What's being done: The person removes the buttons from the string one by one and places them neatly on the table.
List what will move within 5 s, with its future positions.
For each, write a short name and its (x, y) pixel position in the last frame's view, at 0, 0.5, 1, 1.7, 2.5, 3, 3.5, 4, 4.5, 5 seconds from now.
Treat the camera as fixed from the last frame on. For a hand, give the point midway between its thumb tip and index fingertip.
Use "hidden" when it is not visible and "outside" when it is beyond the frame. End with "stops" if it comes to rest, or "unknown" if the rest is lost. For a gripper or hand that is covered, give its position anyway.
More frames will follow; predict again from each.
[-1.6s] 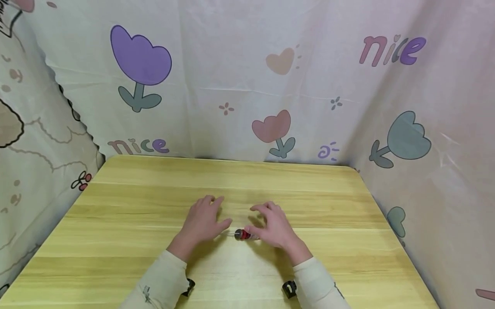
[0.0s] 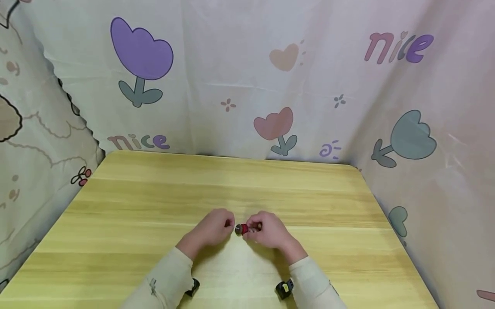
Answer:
brown button: (238, 229) (240, 229) (240, 229) (240, 229) (240, 227) (243, 225) (243, 225) (241, 222) (235, 219) (229, 217)
left hand: (226, 231) (227, 227) (231, 229) (232, 232) (230, 230) (238, 228) (241, 229) (237, 228) (231, 225) (225, 223)

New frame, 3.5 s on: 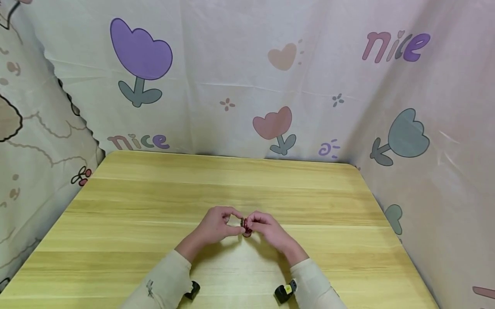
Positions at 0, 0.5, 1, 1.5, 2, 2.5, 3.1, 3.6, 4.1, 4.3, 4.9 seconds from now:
brown button: (242, 223) (240, 221) (234, 218) (229, 215) (223, 214) (219, 214) (212, 213) (206, 211) (199, 211) (197, 212) (189, 216)
left hand: (240, 227) (237, 226) (230, 223) (225, 221) (219, 220) (215, 219) (207, 218) (200, 216) (194, 216) (191, 217) (184, 221)

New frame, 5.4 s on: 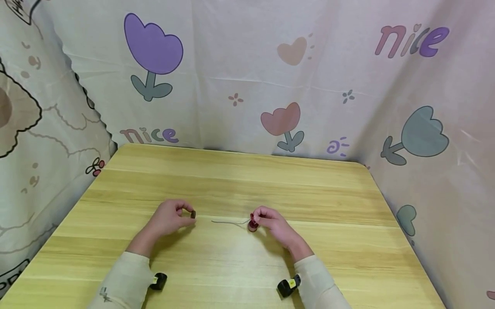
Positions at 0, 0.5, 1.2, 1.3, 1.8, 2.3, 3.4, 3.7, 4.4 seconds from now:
left hand: (188, 219) (188, 224) (188, 224) (188, 224) (189, 222) (196, 218) (224, 219) (229, 220) (239, 224)

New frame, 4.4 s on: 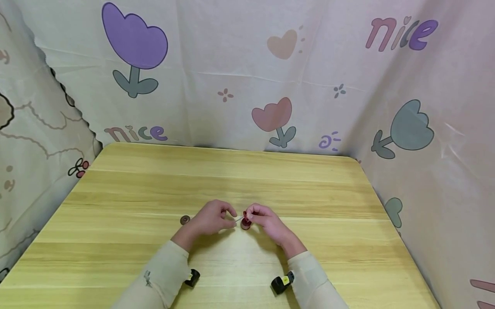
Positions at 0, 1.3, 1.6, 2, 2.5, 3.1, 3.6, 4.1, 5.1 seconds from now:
red button: (245, 215) (244, 214) (245, 214) (244, 214) (239, 214) (230, 210) (226, 208) (223, 206) (216, 205)
left hand: (231, 224) (232, 219) (241, 218) (241, 220) (236, 219) (226, 216) (221, 213) (218, 211) (212, 210)

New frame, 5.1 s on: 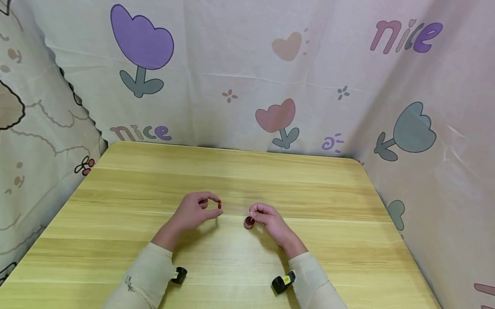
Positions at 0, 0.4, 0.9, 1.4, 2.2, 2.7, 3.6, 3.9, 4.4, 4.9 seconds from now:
red button: (220, 204) (216, 204) (211, 203) (204, 201) (190, 202) (181, 206) (174, 215) stops
left hand: (215, 209) (211, 209) (207, 207) (199, 205) (184, 206) (176, 209) (168, 220) (166, 220) (166, 220) (176, 206)

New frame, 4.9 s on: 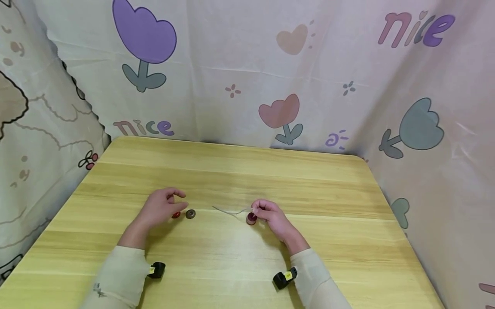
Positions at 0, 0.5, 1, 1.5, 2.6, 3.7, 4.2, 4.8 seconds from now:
left hand: (179, 202) (196, 200) (210, 201) (224, 205) (239, 212) (221, 196) (215, 193) (209, 190)

